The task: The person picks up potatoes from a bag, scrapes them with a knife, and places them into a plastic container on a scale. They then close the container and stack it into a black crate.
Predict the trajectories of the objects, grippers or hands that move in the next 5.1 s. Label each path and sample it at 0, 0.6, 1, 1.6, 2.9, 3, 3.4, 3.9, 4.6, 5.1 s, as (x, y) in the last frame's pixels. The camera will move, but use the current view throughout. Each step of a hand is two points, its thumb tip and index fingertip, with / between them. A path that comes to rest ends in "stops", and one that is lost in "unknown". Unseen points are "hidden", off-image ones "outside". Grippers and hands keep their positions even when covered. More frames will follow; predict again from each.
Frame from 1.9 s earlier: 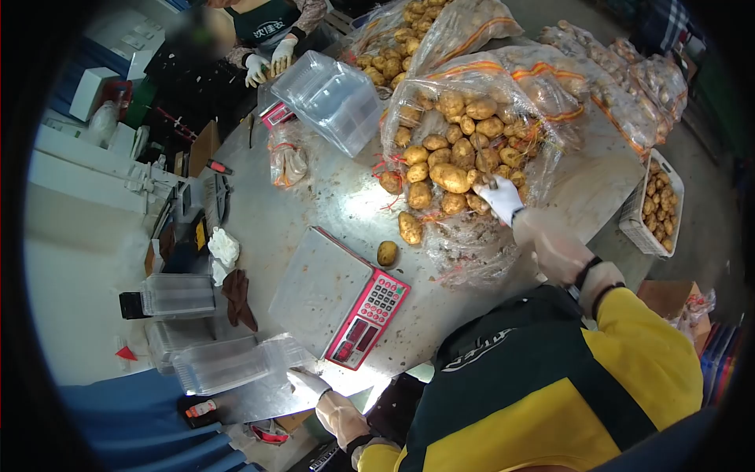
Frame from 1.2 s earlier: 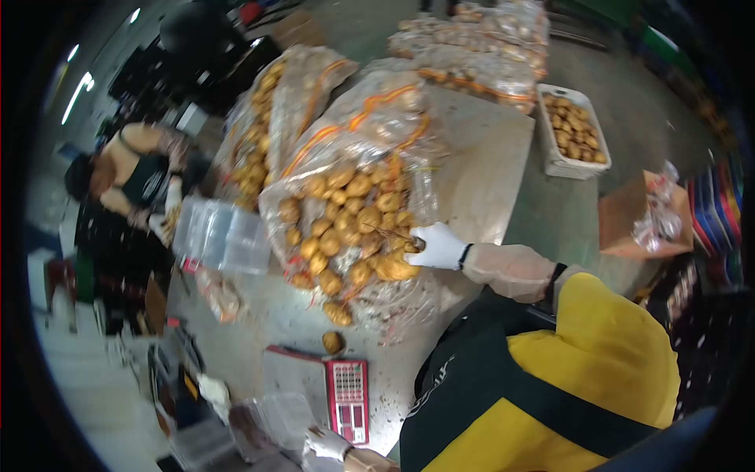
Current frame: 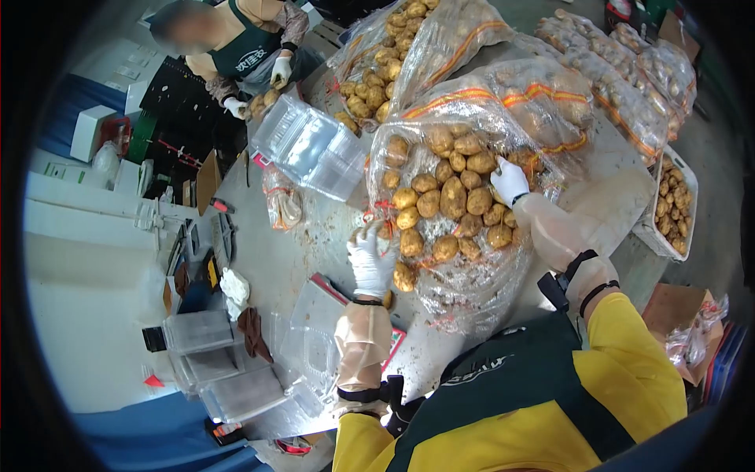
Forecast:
small knife: hidden (492, 152) (456, 198) hidden (503, 245) (505, 246) (502, 242) (516, 251) (524, 261) (521, 211)
oval brown potato: (483, 163) (475, 170) (450, 251) (472, 299) (474, 284) (474, 285) (428, 303) (302, 358) (317, 353) (317, 353)
large brown potato: hidden hidden hidden hidden hidden hidden hidden hidden (448, 206) (480, 243)
left hand: (395, 242)/(381, 222) (440, 240)/(431, 224) (456, 259)/(436, 232) (475, 298)/(466, 275) (492, 324)/(442, 297) (491, 325)/(432, 289) (392, 324)/(419, 297) (309, 363)/(290, 365) (461, 221)/(432, 205) (477, 271)/(462, 236)
right hand: (494, 173)/(497, 161) (469, 172)/(480, 155) (455, 255)/(456, 224) (478, 293)/(483, 278) (495, 313)/(487, 277) (492, 317)/(485, 280) (485, 295)/(476, 290) (505, 284)/(498, 282) (519, 286)/(518, 287) (509, 255)/(507, 246)

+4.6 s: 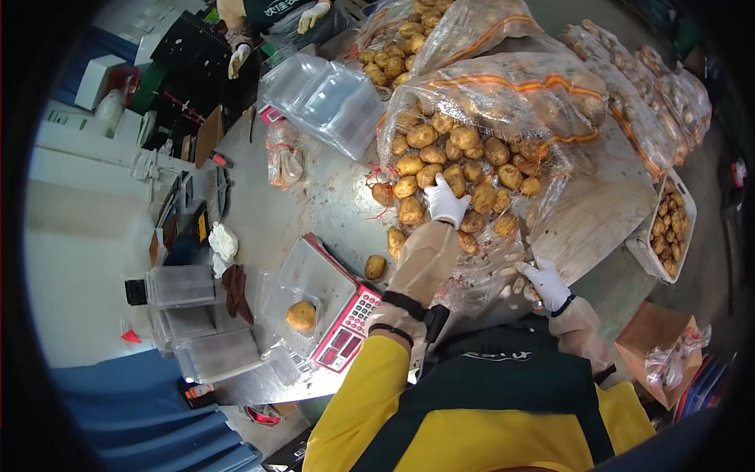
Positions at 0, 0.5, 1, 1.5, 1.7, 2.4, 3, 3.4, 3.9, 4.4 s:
small knife: (526, 242) (531, 188) (523, 208) (521, 206) (518, 207) (514, 222) (498, 229) (484, 227) (501, 227) (487, 227)
large brown potato: (453, 181) (485, 216) (482, 257) (480, 259) (481, 260) (476, 264) (473, 285) (462, 296) (323, 304) (300, 310)
left hand: (466, 196)/(438, 176) (481, 241)/(468, 205) (461, 249)/(468, 238) (455, 272)/(469, 246) (474, 288)/(470, 249) (452, 285)/(456, 254) (477, 310)/(466, 266) (463, 322)/(466, 288) (334, 310)/(299, 306) (267, 363)/(270, 358)
right hand: (519, 265)/(517, 267) (516, 229)/(513, 221) (490, 267)/(491, 240) (503, 265)/(498, 240) (500, 269)/(499, 235) (489, 286)/(493, 245) (487, 290)/(482, 250) (470, 276)/(467, 262) (488, 258)/(483, 260) (474, 270)/(474, 267)

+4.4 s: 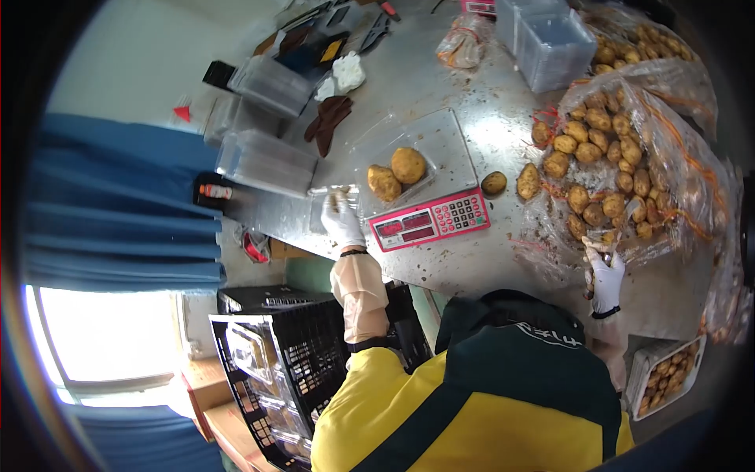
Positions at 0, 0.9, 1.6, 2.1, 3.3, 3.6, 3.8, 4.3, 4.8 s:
small knife: (624, 224) hidden (598, 236) (594, 230) (565, 234) (554, 226) (536, 201) (414, 141) (419, 142)
small yellow potato: (565, 144) (565, 144) (576, 130) (559, 159) (397, 157) (389, 161) stops
left hand: (339, 190)/(344, 188) (374, 176)/(365, 168) (571, 151)/(569, 132) (552, 140)/(565, 142) (397, 154)/(401, 131) (339, 159)/(339, 158) (338, 161)/(333, 155) (372, 209)/(371, 209) (368, 206)/(371, 207)
right hand: (591, 248)/(591, 246) (531, 240)/(529, 234) (583, 255)/(581, 251) (584, 247)/(581, 241) (560, 248)/(556, 246) (560, 244)/(556, 241) (533, 221)/(531, 215) (427, 167)/(429, 169) (429, 166)/(432, 170)

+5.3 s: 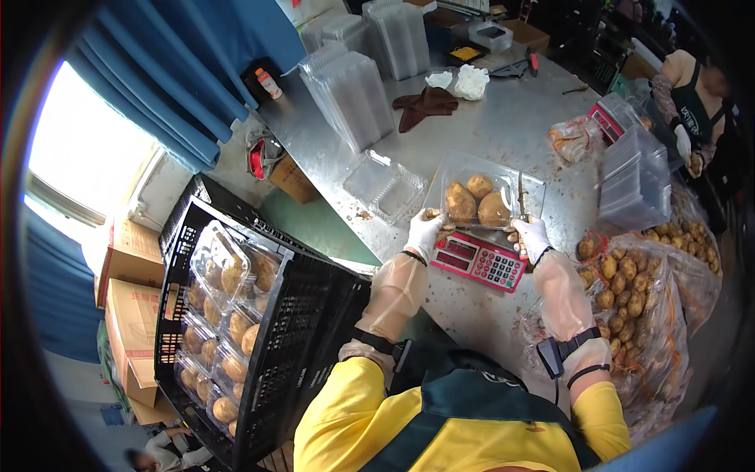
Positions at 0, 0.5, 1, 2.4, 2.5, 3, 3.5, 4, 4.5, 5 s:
small knife: (521, 198) (516, 197) (505, 252) (559, 337) hidden hidden hidden hidden (638, 318) (635, 310)
clear plastic clamshell container: (477, 201) (451, 217) (187, 316) hidden hidden hidden hidden hidden hidden hidden
clear plastic clamshell container: (383, 186) (383, 186) (383, 186) (385, 189) (393, 185) (389, 182) (391, 148) (490, 206) stops
oval brown potato: (460, 203) (427, 215) (170, 307) hidden hidden hidden hidden hidden hidden hidden
large brown potato: (494, 210) (473, 231) (201, 333) hidden hidden hidden hidden hidden hidden hidden
small yellow potato: (479, 185) (458, 192) (193, 295) hidden hidden hidden hidden hidden hidden hidden
dirt-speckled brown potato: hidden hidden hidden hidden hidden (643, 311) (643, 311) (644, 310) (628, 310) (600, 315)
left hand: (443, 213)/(442, 214) (399, 236)/(401, 228) (148, 323)/(159, 306) (402, 194)/(388, 202) (399, 185)/(386, 193) (411, 202)/(399, 201) (406, 159)/(404, 151) (505, 269)/(522, 248) (600, 299)/(608, 278) (602, 337)/(616, 303)
right hand: (513, 222)/(512, 224) (501, 251)/(503, 244) (506, 284)/(501, 277) (550, 350)/(545, 347) (551, 350)/(546, 347) (555, 363)/(551, 360) (576, 360)/(571, 362) (630, 316)/(645, 312) (639, 322)/(625, 315) (608, 330)/(608, 321)

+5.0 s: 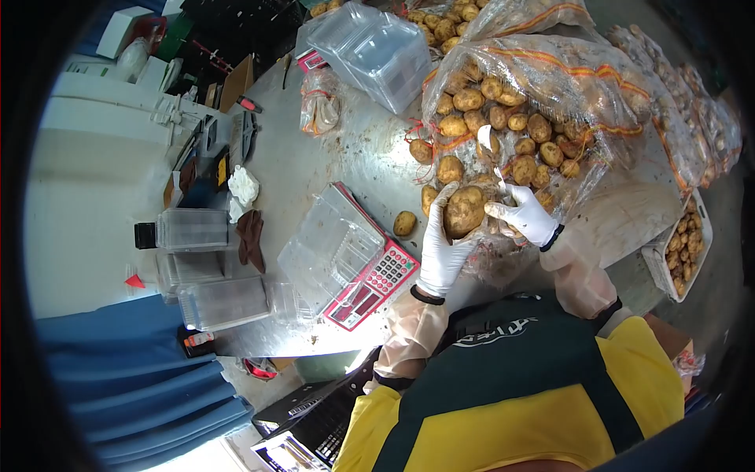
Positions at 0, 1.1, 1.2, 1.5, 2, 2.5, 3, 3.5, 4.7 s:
small knife: (488, 150) hidden hidden hidden (512, 87) (540, 152) hidden hidden (494, 186)
dirt-speckled brown potato: (464, 211) (333, 260) (330, 265) stops
large cracked potato: hidden hidden hidden (495, 91) (504, 130) (522, 195) hidden hidden hidden
round brown potato: hidden hidden hidden hidden (467, 100) (467, 100) (467, 100) (465, 99) (466, 224)
left hand: (485, 232)/(455, 190) (344, 263)/(320, 252) (340, 265)/(317, 255) (341, 259)/(318, 250) (345, 242)/(320, 234) (448, 240)/(427, 210) (466, 230)/(458, 208) (450, 220)/(446, 204) (464, 233)/(452, 203)
right hand: (487, 209)/(483, 196) (524, 147)/(524, 139) (520, 118)/(524, 103) (505, 103)/(506, 90) (523, 117)/(513, 119) (548, 181)/(523, 182) (659, 194)/(653, 186) (465, 111)/(472, 90) (476, 228)/(473, 209)

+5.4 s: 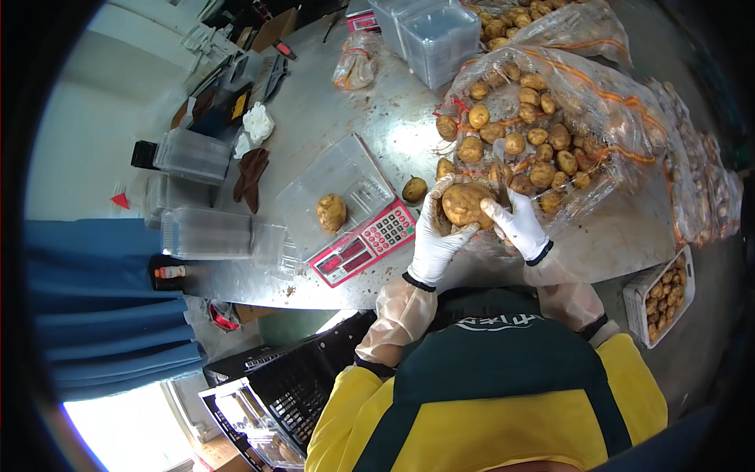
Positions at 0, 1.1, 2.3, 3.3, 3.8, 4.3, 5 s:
small knife: (500, 168) hidden (392, 125) (372, 158) (346, 177) (358, 204) (390, 220)
clear plastic clamshell container: (334, 201) (334, 201) (334, 201) (358, 205) (343, 210) (238, 436) (286, 432)
dirt-speckled brown potato: (332, 212) (326, 210) (322, 215) (331, 219) (321, 232) (223, 448) (278, 440)
round brown potato: (468, 205) (356, 204) (356, 204) (365, 207) (357, 216) (254, 449) (300, 433)
small yellow potato: (479, 116) (479, 116) (401, 153) (355, 183) (346, 190) (234, 417) (277, 421)
left hand: (480, 227)/(452, 181) (333, 227)/(309, 212) (311, 230)/(296, 224) (331, 250)/(330, 246) (315, 264)/(313, 263) outside/(240, 465) outside
right hand: (485, 203)/(483, 190) (484, 139)/(484, 136) (391, 174)/(384, 136) (383, 186)/(382, 177) (367, 208)/(366, 202) (366, 234)/(362, 226) (408, 249)/(400, 242)

